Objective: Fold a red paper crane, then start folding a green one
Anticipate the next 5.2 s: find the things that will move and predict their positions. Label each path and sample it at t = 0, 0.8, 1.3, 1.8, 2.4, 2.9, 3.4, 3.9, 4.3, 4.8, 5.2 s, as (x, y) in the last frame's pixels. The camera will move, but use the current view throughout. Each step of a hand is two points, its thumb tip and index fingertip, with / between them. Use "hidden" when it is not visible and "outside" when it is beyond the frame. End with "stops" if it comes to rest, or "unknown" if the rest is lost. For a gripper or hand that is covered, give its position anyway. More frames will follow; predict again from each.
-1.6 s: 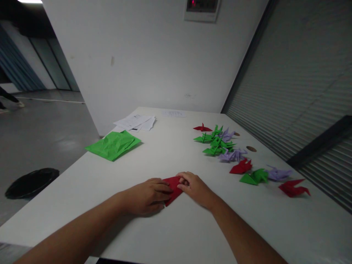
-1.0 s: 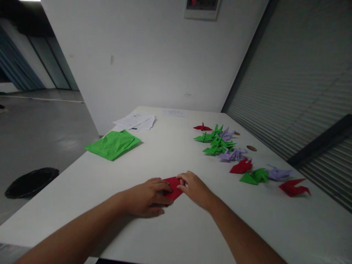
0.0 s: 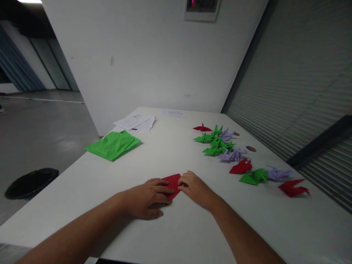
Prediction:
red origami paper: (173, 186) (173, 185) (169, 179) (169, 182) (172, 191) (170, 189) (171, 190) (173, 189) (169, 179) (168, 182) (169, 182)
left hand: (160, 217)/(173, 205) (160, 217)/(173, 205) (168, 211)/(174, 195) (169, 205)/(174, 194) (163, 193)/(171, 195) (161, 195)/(168, 202) (160, 199)/(176, 193) (159, 199)/(175, 197) (162, 198)/(173, 188) (160, 199)/(170, 188) (160, 198)/(170, 189)
right hand: (178, 186)/(178, 189) (180, 188)/(179, 191) (177, 194)/(172, 191) (175, 203)/(168, 192) (177, 202)/(173, 189) (174, 191)/(173, 193) (175, 190)/(178, 191) (182, 182)/(183, 182) (169, 216)/(163, 185) (173, 208)/(170, 179) (173, 202)/(171, 176)

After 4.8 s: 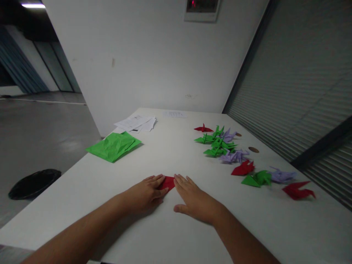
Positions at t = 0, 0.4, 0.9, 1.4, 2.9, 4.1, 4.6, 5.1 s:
red origami paper: (169, 183) (169, 183) (169, 184) (169, 180) (171, 192) stops
left hand: (160, 201)/(171, 190) (160, 200)/(171, 191) (161, 199)/(171, 192) (159, 194)/(168, 187) (163, 198)/(169, 188) (164, 203)/(166, 189) (165, 198)/(165, 190) (162, 194)/(168, 191)
right hand: (173, 210)/(171, 181) (173, 204)/(172, 178) (174, 210)/(171, 182) (176, 205)/(171, 182) (176, 200)/(172, 192) (176, 202)/(173, 194) (179, 194)/(172, 191) (180, 192)/(170, 186)

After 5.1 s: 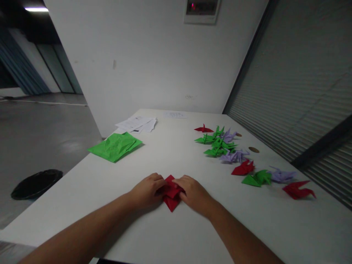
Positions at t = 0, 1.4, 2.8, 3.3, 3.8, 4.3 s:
left hand: (163, 193)/(169, 190) (162, 188)/(166, 176) (162, 189)/(165, 179) stops
right hand: (181, 192)/(171, 185) (176, 188)/(174, 178) (180, 187)/(179, 186) (183, 188)/(179, 189) (180, 189)/(179, 187) (177, 189)/(177, 190)

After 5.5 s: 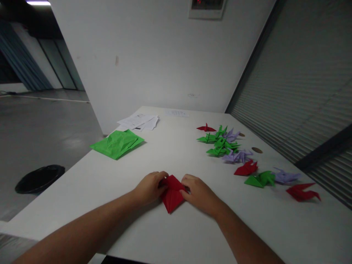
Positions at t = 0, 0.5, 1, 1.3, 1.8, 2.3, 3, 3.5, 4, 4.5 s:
left hand: (163, 187)/(168, 182) (163, 188)/(168, 184) (164, 189)/(170, 180) (169, 197)/(173, 180) (169, 199)/(175, 180) (171, 203)/(176, 184) (168, 212)/(172, 203) (168, 210)/(177, 188) (164, 191)/(169, 188) (162, 186)/(168, 179)
right hand: (183, 191)/(183, 194) (187, 191)/(186, 194) (186, 188)/(183, 191) (185, 184)/(182, 185) (185, 185)/(180, 183) (187, 183)/(183, 187) (190, 189)/(186, 188) (187, 188)/(181, 189) (182, 189)/(178, 189) (182, 187)/(177, 185)

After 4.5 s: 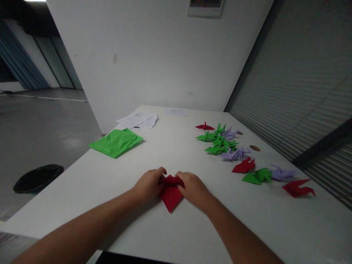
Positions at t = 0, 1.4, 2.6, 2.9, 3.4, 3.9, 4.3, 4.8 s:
red origami paper: (171, 193) (171, 191) (171, 188) (171, 189) (166, 191) (168, 191) (166, 189) (165, 189)
right hand: (180, 185)/(175, 183) (176, 184)/(175, 175) (177, 182)/(176, 177) (187, 189)/(177, 182) (186, 198)/(174, 189) (181, 196)/(178, 198) (174, 196)/(173, 197) (170, 196)/(167, 191)

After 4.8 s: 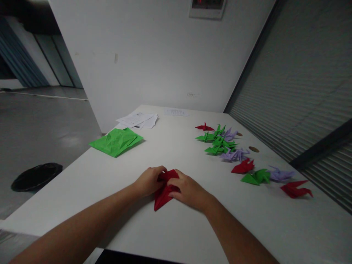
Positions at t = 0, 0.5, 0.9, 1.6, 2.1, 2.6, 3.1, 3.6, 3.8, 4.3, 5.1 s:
red origami paper: (165, 188) (165, 189) (165, 190) (166, 191) (166, 191) (171, 184) (171, 179) (171, 181) (172, 180) (173, 179) (162, 193)
left hand: (161, 182)/(168, 175) (161, 182)/(168, 176) (161, 182)/(166, 177) (161, 183)/(167, 176) (160, 182)/(167, 176) (161, 176)/(161, 171) (169, 204)/(174, 198) (161, 211)/(165, 205) (163, 208)/(176, 202) (166, 200)/(172, 200) (172, 179)/(170, 179)
right hand: (170, 196)/(167, 190) (171, 192)/(169, 188) (173, 191)/(165, 167) (174, 188)/(174, 164) (173, 187)/(171, 172) (175, 183)/(176, 174) (176, 182)/(176, 177) (175, 182)/(177, 177) (176, 182)/(176, 176) (176, 179)/(177, 181) (171, 185)/(170, 187)

